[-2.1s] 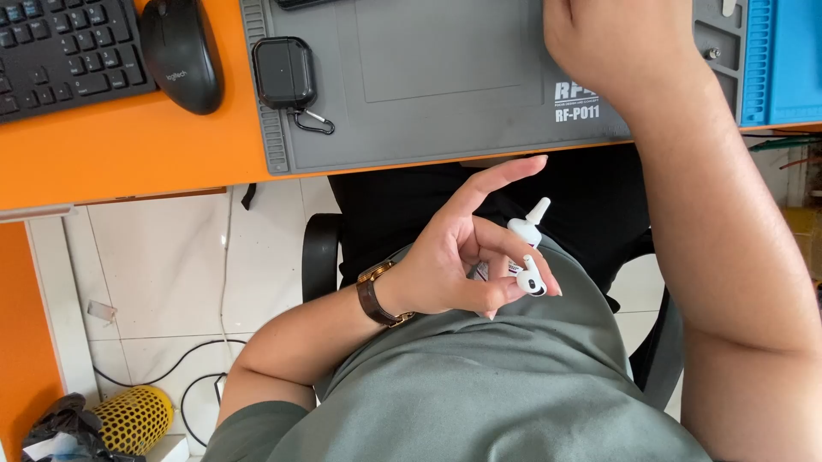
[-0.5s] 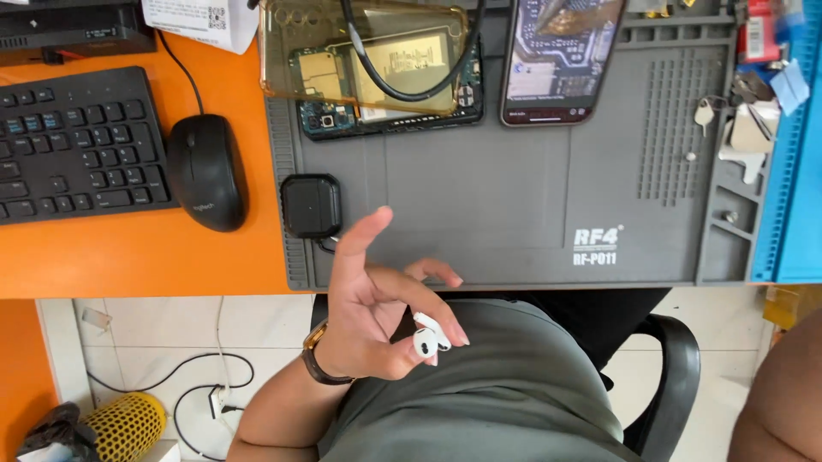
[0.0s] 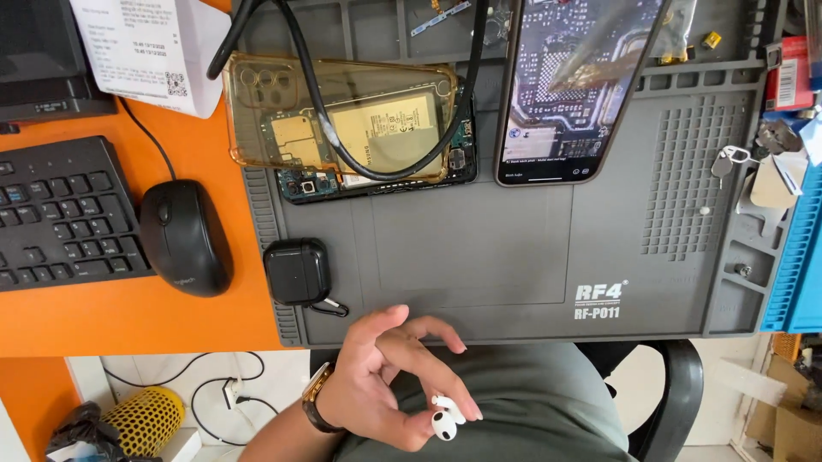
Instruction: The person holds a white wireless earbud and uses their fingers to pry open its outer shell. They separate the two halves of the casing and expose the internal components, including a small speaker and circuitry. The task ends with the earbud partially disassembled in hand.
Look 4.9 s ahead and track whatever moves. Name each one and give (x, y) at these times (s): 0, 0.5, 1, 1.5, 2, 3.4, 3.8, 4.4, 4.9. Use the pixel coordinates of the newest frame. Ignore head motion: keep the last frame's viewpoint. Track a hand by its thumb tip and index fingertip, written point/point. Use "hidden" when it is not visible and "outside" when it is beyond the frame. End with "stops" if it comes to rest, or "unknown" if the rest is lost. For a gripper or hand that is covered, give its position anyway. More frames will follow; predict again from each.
white wireless earbud: (446, 418) (442, 407) (455, 390) (465, 400) (430, 307) (523, 236) (524, 233) (526, 232) (532, 231)
left hand: (440, 406)/(405, 316) (438, 401)/(406, 303) (448, 382)/(414, 288) (449, 392)/(435, 276) (440, 315)/(298, 14) (525, 251)/(470, 66) (523, 248)/(472, 69) (515, 254)/(469, 74) (513, 253)/(470, 74)

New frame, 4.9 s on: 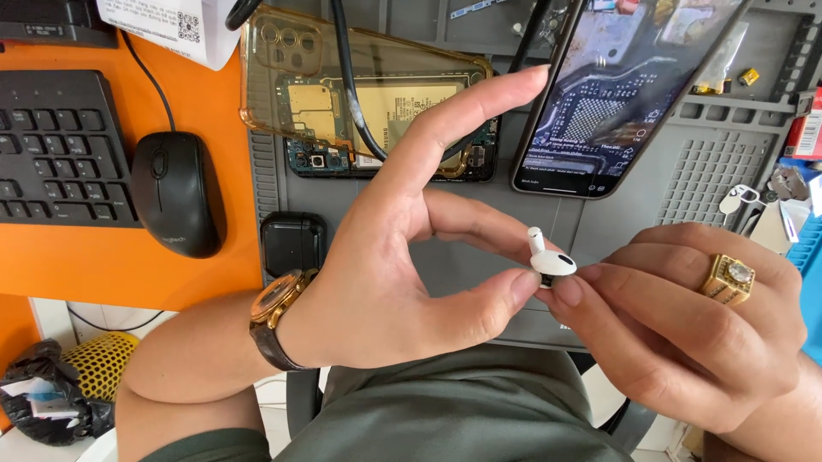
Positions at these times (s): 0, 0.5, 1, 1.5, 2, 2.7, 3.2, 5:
white wireless earbud: (550, 261) (548, 258) (554, 272) (558, 295) (541, 289) (536, 278) (539, 284) hidden
left hand: (529, 281)/(518, 90) (528, 291)/(530, 104) (531, 305)/(551, 154) (538, 313)/(555, 183) (534, 299)/(554, 160) (521, 300)/(553, 140) (528, 303)/(553, 136) unknown
right hand: (563, 279)/(570, 291) (565, 273)/(566, 291) (571, 291)/(574, 298) (570, 304)/(574, 318) (582, 305)/(561, 314) (540, 306)/(570, 318) (542, 311)/(581, 314) (562, 326)/(564, 330)

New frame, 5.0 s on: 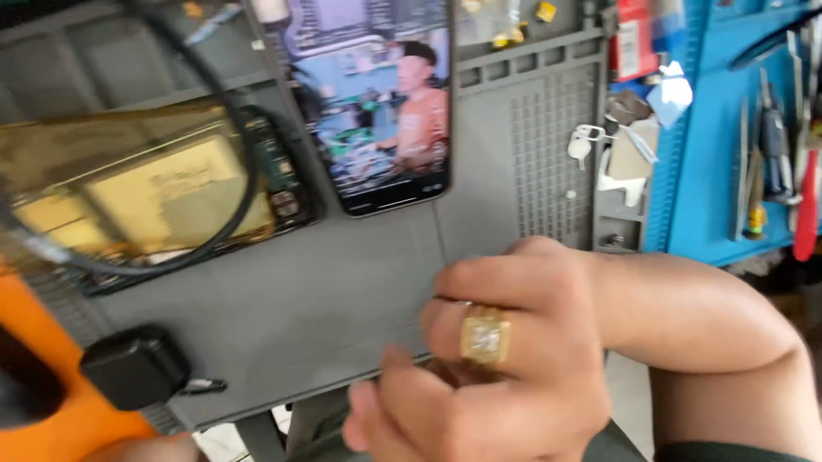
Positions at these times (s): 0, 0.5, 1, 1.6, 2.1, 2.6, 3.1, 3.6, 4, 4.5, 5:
right hand: (367, 414)/(394, 394) (378, 375)/(421, 364) (351, 412)/(402, 373) (375, 413)/(376, 381) (376, 412)/(381, 377) (367, 402)/(375, 396) (409, 378)/(392, 384) (397, 370)/(382, 377) (399, 373)/(379, 377) (392, 376)/(382, 375) (392, 378)/(379, 376)

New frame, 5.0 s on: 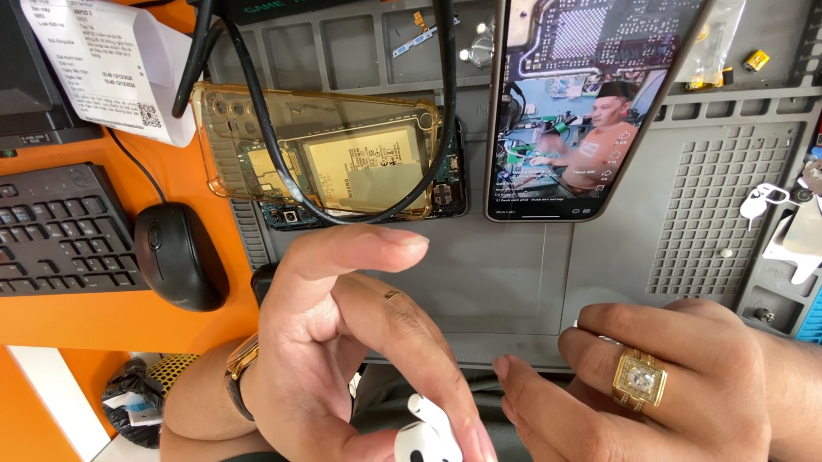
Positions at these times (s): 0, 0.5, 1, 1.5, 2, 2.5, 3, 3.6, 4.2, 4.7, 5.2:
right hand: (533, 384)/(513, 377) (537, 376)/(516, 373) (530, 373)/(518, 375) (539, 374)/(516, 372) (542, 367)/(515, 369) (532, 368)/(518, 371) (533, 373)/(519, 372) (539, 379)/(518, 371) (535, 379)/(519, 373) (533, 380)/(517, 374) (691, 161)/(773, 206)

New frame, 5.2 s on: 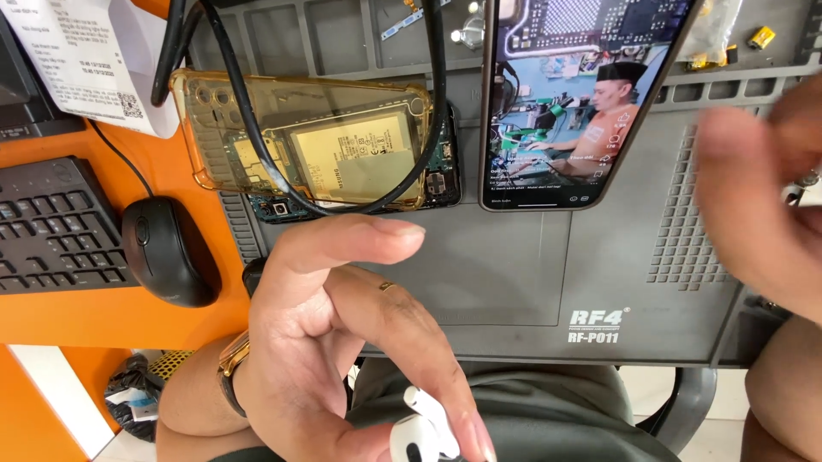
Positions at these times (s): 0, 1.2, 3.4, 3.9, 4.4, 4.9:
white wireless earbud: (423, 432) (422, 428) (426, 418) (422, 429) (431, 432) (429, 456)
left hand: (418, 420)/(412, 240) (417, 414)/(415, 229) (418, 406)/(402, 240) (412, 418)/(396, 244) (424, 423)/(406, 244) (422, 439)/(405, 261)
right hand: (693, 148)/(778, 193) (669, 112)/(760, 191) unknown

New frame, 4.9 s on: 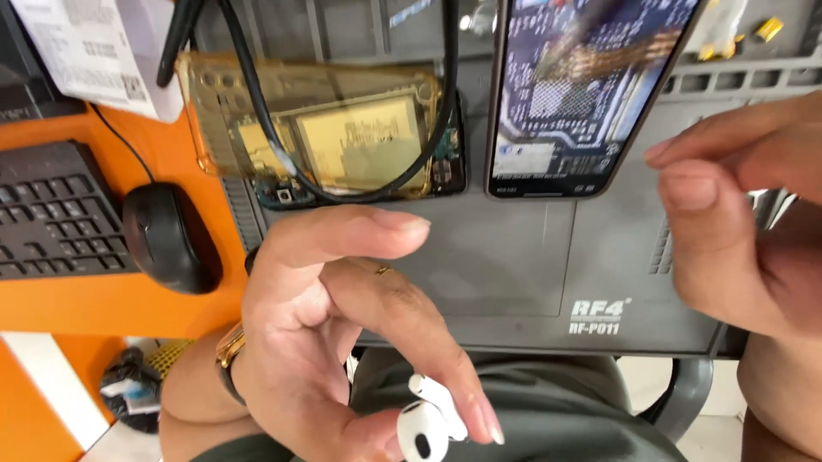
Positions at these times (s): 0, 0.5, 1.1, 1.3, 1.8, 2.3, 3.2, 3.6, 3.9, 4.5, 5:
white wireless earbud: (429, 422) (432, 414) (436, 404) (439, 406) (437, 402) (435, 401) (433, 363) (425, 352) (414, 347) (441, 348) (464, 349)
left hand: (422, 412)/(409, 240) (426, 408)/(410, 248) (427, 396)/(413, 233) (427, 403)/(414, 243) (428, 405)/(413, 238) (425, 398)/(409, 241) (434, 366)/(411, 193) (424, 357)/(395, 179) (412, 359)/(370, 182) (439, 351)/(415, 188) (460, 359)/(464, 200)
right hand: (685, 165)/(720, 196) (670, 184)/(709, 220) (696, 179)/(721, 198) (674, 169)/(693, 189) (674, 197)/(686, 212) (672, 208)/(674, 222) unknown

